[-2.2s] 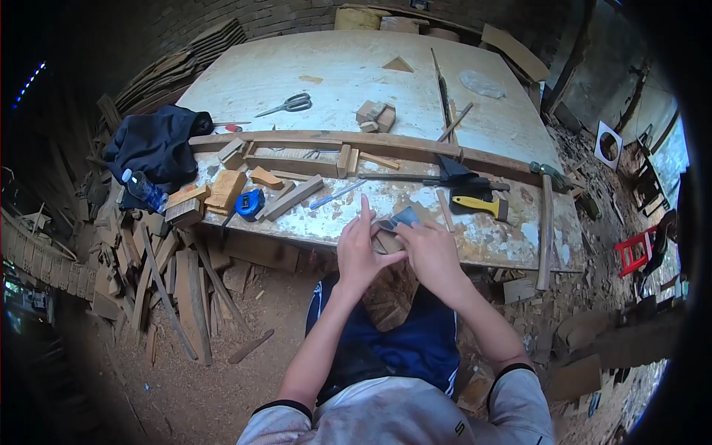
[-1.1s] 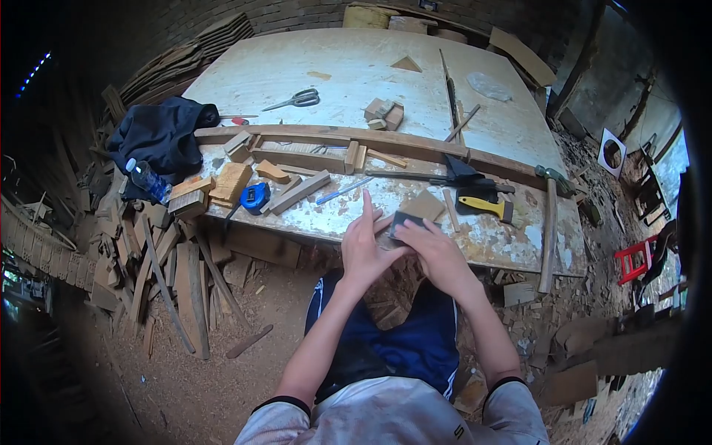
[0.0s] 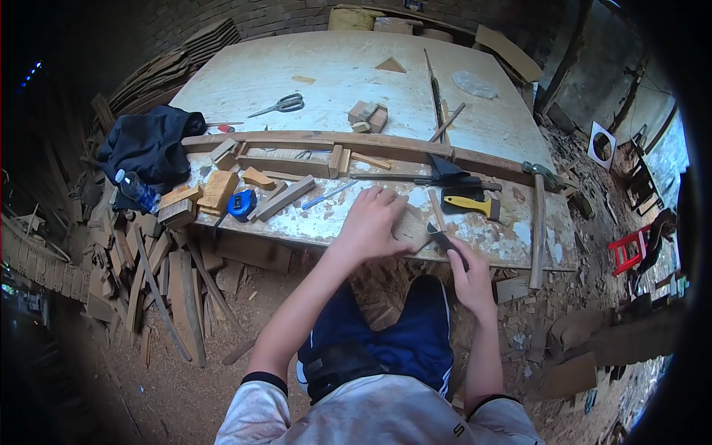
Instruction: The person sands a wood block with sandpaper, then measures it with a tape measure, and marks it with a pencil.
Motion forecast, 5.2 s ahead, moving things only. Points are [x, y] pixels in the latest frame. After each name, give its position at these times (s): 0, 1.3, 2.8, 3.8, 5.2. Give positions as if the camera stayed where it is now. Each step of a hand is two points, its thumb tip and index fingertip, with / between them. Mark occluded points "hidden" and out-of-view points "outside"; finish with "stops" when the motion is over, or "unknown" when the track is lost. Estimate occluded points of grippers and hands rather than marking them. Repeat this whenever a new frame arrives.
dark gray sandpaper sheet: [443, 240] [421, 214] [420, 210] [405, 213] [357, 197]
flat rectangular wood block: [413, 227] [397, 223] [395, 227] [408, 213] [408, 213]
left hand: [408, 244]/[403, 202] [407, 249]/[382, 185] [403, 239]/[373, 181] [390, 228]/[399, 206] [342, 346]/[332, 344]
right hand: [451, 251]/[447, 235] [428, 242]/[415, 221] [409, 234]/[407, 230] [446, 232]/[448, 216] [468, 223]/[468, 216]

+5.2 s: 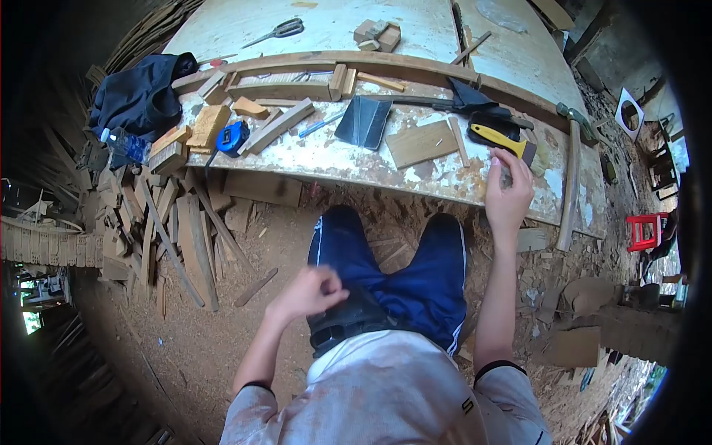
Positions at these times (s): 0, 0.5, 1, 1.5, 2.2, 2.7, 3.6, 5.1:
blue tape measure: [231, 137] [231, 137] [231, 137] [231, 137] [231, 137] [231, 137] [197, 119] [401, 285]
left hand: [345, 296]/[334, 293] [312, 356]/[315, 353] [307, 351]/[308, 355] [317, 390]/[317, 395] [315, 387]/[314, 384] [235, 232]/[232, 220] [188, 114]/[193, 111] [423, 297]/[403, 264]
right hand: [497, 161]/[497, 152] [496, 161]/[495, 154] [495, 161]/[494, 154] [493, 162]/[493, 151] [495, 161]/[494, 152] [494, 163]/[494, 152] [499, 164]/[499, 157] [411, 279]/[409, 271]

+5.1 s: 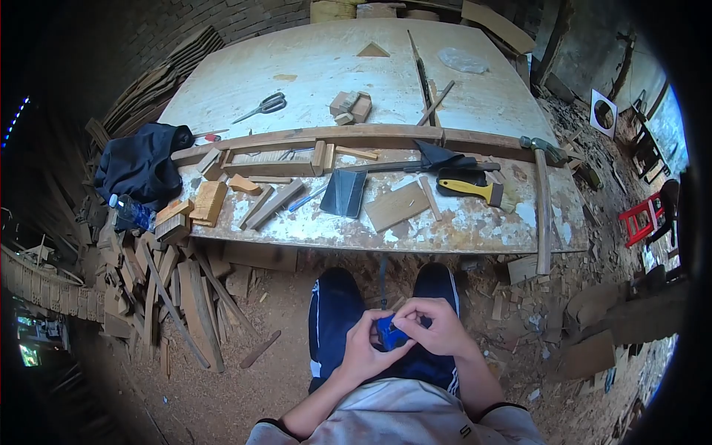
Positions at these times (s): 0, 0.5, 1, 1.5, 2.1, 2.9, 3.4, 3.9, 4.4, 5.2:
blue tape measure: [390, 332] [380, 348] [396, 362] [379, 357] [382, 349] [380, 321] [377, 319] [378, 319] [383, 320] [378, 345]
left hand: [412, 340]/[390, 314] [396, 354]/[383, 335] [396, 350]/[411, 344] [372, 339]/[388, 337] [375, 333]/[390, 331] [377, 302]/[388, 306] [374, 302]/[384, 308] [376, 301]/[386, 307] [380, 306]/[389, 307] [380, 332]/[386, 333]
right hand: [396, 325]/[394, 319] [460, 264]/[449, 271] [412, 228]/[404, 234] [401, 221]/[404, 179] [407, 229]/[410, 184] [401, 234]/[413, 196] [401, 234]/[414, 196] [402, 233]/[416, 195] [403, 233]/[416, 196] [411, 217]/[426, 184]

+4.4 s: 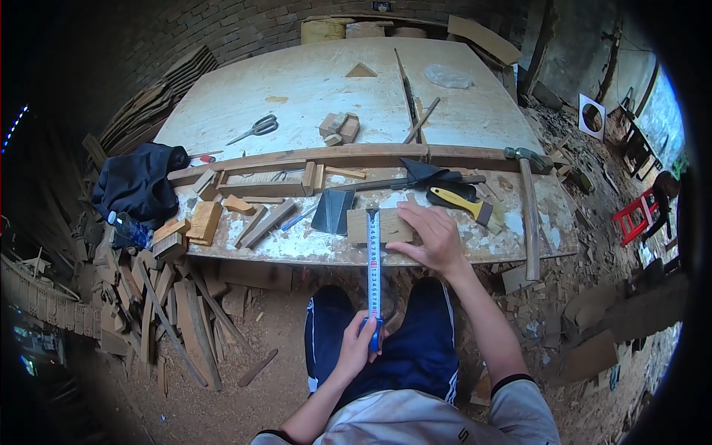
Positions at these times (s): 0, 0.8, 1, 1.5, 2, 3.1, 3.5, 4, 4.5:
flat rectangular wood block: [382, 226] [387, 210] [393, 206] [397, 202] [401, 197] [401, 197] [400, 198] [412, 198] [416, 199]
blue tape measure: [375, 333] [371, 357] [369, 362] [366, 368] [363, 373] [364, 372] [358, 371] [362, 372] hidden
left hand: [372, 318]/[381, 320] [373, 344]/[380, 344] [371, 351]/[378, 350] unknown
right hand: [391, 247]/[401, 211] [397, 232]/[410, 200] [401, 227]/[416, 195] [403, 222]/[422, 186] [406, 218]/[428, 181] [404, 221]/[423, 185] [404, 221]/[420, 185] [411, 220]/[417, 190] [410, 220]/[423, 187]

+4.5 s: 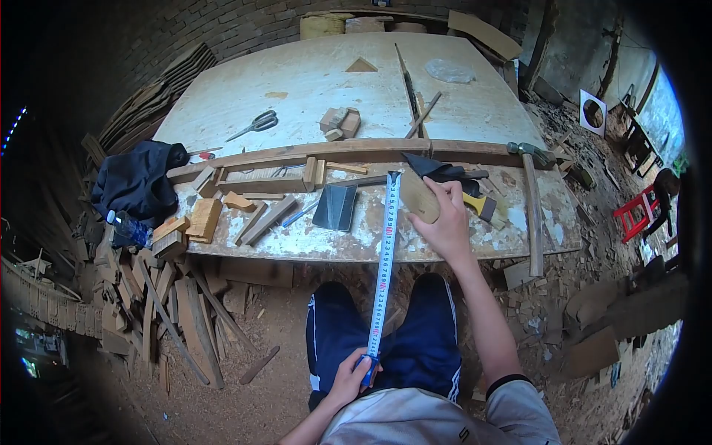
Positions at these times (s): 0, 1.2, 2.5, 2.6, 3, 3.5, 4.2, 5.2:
blue tape measure: hidden [376, 366] [390, 349] [390, 347] [392, 344] [394, 341] hidden [394, 340]
right hand: [413, 216]/[426, 182] [430, 195]/[430, 193] [427, 201]/[428, 194] [426, 202]/[427, 195] [428, 201]/[428, 194] [428, 200]/[428, 193] [426, 203]/[427, 197] [424, 205]/[423, 198]

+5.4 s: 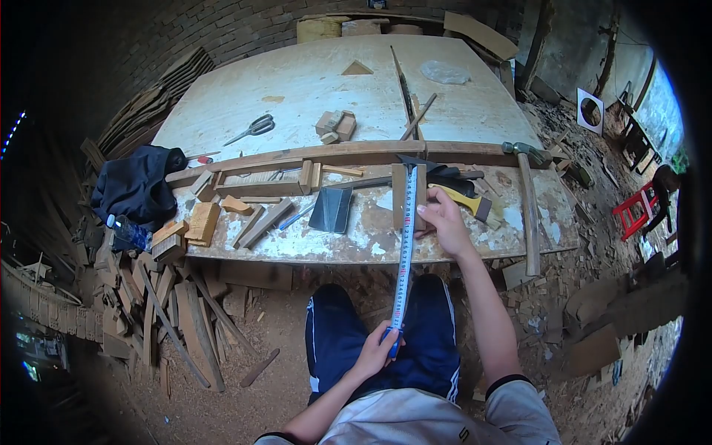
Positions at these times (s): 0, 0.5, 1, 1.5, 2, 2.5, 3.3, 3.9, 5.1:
flat rectangular wood block: [409, 196] [408, 198] [408, 198] [407, 196] [407, 196] [406, 195] [407, 194] [401, 197] [398, 237]
blue tape measure: [392, 340] [390, 340] [389, 336] [384, 333] [381, 335] [364, 330] [288, 214] [300, 211] [300, 211]
left hand: [396, 329]/[403, 327] [394, 328]/[401, 326] [390, 324]/[398, 323] [387, 321]/[395, 318] [382, 324]/[390, 328] [368, 320]/[372, 318] [301, 210]/[281, 200] [313, 226]/[306, 225] [386, 257]/[380, 235]
right hand: [418, 206]/[418, 200] [418, 207]/[417, 201] [418, 207]/[417, 200] [417, 205]/[416, 198] [417, 204]/[417, 199] [417, 204]/[418, 197] [417, 203]/[420, 199] [417, 205]/[414, 199] [437, 202]/[440, 190]

